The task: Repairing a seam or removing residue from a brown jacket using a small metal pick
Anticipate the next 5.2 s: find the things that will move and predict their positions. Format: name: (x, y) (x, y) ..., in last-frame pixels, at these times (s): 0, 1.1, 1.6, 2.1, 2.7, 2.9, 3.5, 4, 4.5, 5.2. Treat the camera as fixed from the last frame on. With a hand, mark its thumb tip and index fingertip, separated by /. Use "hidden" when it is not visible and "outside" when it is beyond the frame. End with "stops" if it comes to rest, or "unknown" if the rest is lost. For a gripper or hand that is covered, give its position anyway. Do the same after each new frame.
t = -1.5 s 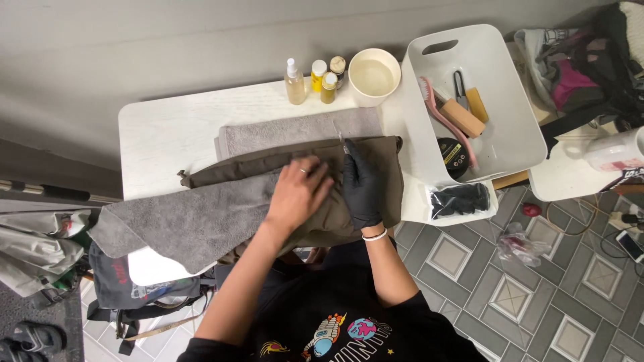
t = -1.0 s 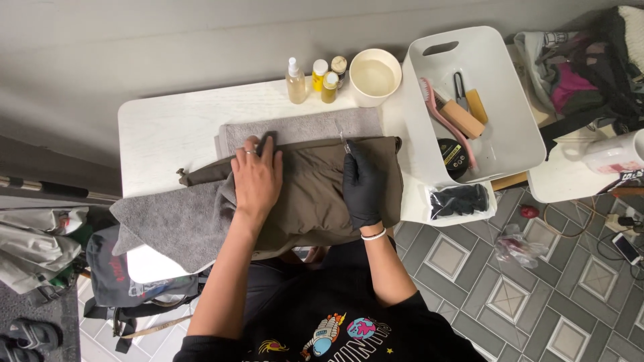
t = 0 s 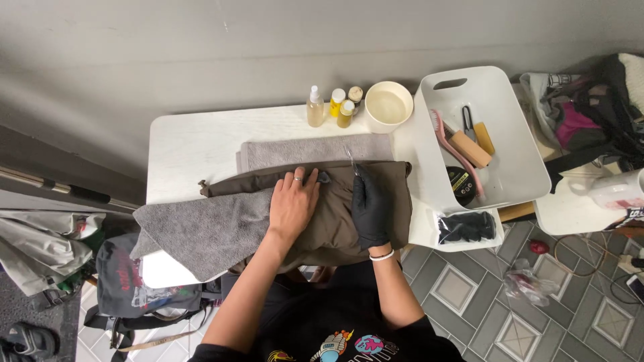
dark gray towel: (216, 227) (224, 217) (219, 222) (217, 223) (207, 223) (199, 221) (213, 219) stops
small clear toothbrush-like tool: (353, 165) (350, 164) (352, 165) (355, 165) (357, 165) (359, 155) (385, 127) (385, 111) stops
left hand: (318, 186)/(315, 171) (326, 191)/(326, 173) (324, 194)/(318, 168) (323, 192)/(309, 169) (311, 182)/(281, 162) (277, 181)/(244, 158) (332, 196)/(316, 172) (327, 195)/(314, 174) stops
right hand: (356, 179)/(356, 166) (353, 177)/(355, 165) (354, 178)/(356, 165) (355, 177)/(357, 165) (356, 177)/(361, 164) (359, 174)/(363, 158) (390, 148)/(390, 135) (392, 116)/(390, 113) stops

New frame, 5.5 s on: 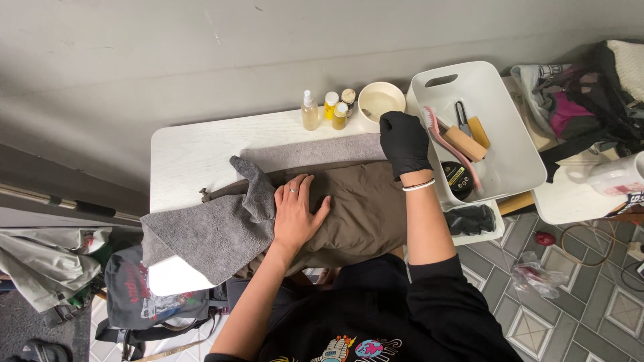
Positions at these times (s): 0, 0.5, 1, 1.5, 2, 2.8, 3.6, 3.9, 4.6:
small clear toothbrush-like tool: (373, 117) (356, 175) (339, 193) (338, 191) (339, 191) (341, 184) (348, 187) (348, 188) (352, 191)
right hand: (382, 116)/(383, 115) (370, 180)/(358, 187) (347, 212)/(344, 195) (345, 213)/(342, 195) (347, 212)/(344, 191) (346, 207)/(344, 186) (354, 206)/(352, 190) (355, 211)/(353, 190) (357, 213)/(357, 195)

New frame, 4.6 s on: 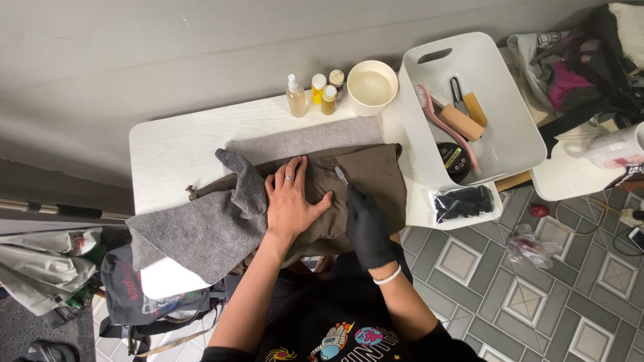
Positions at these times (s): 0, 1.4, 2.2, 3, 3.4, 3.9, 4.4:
small clear toothbrush-like tool: (344, 180) (345, 162) (354, 181) (354, 160) (360, 173) (352, 164) (346, 163)
right hand: (351, 203)/(350, 184) (350, 183)/(350, 164) (360, 202)/(359, 184) (360, 180)/(359, 160) (366, 195)/(364, 178) (359, 183)/(357, 167) (354, 182)/(349, 165)

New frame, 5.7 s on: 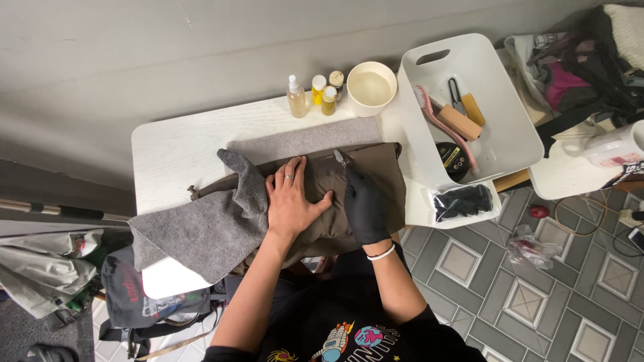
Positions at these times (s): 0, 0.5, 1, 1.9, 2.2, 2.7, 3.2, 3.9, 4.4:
small clear toothbrush-like tool: (343, 164) (341, 170) (329, 181) (334, 180) (338, 176) (323, 173) (335, 167) (331, 176) (340, 178)
right hand: (351, 182)/(348, 165) (350, 191)/(346, 179) (338, 201)/(332, 184) (343, 197)/(338, 180) (347, 195)/(341, 177) (332, 192)/(326, 177) (343, 186)/(337, 169) (340, 190)/(335, 178) (351, 195)/(346, 187)

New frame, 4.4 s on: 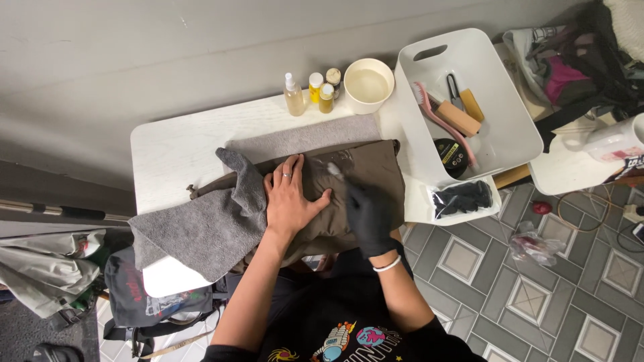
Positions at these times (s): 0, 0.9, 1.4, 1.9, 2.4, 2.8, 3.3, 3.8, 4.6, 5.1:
dark gray towel: (204, 223) (204, 223) (204, 223) (204, 223) (204, 223) (204, 223) (204, 223) (204, 223) (204, 223) (215, 215)
small clear toothbrush-like tool: (339, 176) (332, 171) (342, 164) (354, 165) (375, 165) (369, 165) (359, 166) (345, 170) (363, 150) (377, 144)
left hand: (327, 192)/(302, 158) (327, 193)/(303, 158) (328, 194)/(302, 159) (328, 193)/(303, 158) (329, 194)/(303, 158) (328, 191)/(303, 158) (328, 193)/(302, 157) (328, 192)/(302, 157) (297, 182)/(279, 157) (299, 173)/(290, 144)
right hand: (350, 193)/(344, 185) (341, 189)/(334, 173) (349, 180)/(345, 161) (363, 182)/(361, 170) (383, 182)/(380, 176) (377, 186)/(375, 169) (369, 183)/(366, 172) (354, 187)/(349, 175) (369, 162)/(368, 147) (379, 163)/(383, 145)

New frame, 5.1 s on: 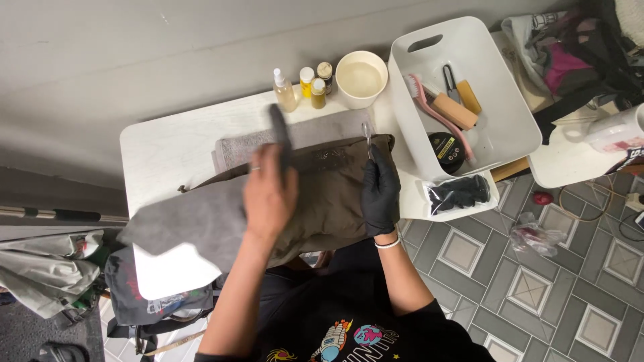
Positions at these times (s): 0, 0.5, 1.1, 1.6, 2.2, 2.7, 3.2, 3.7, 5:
dark gray towel: (201, 219) (242, 206) (218, 211) (240, 205) (241, 207) (232, 208) (234, 206) (240, 204) (233, 207)
left hand: (289, 173)/(278, 143) (355, 188)/(358, 170) (297, 160)/(288, 145) (346, 170)/(337, 148) (347, 176)/(347, 154) (317, 164)/(315, 143) (341, 164)/(323, 139) (357, 178)/(337, 142) (330, 167)/(318, 147)

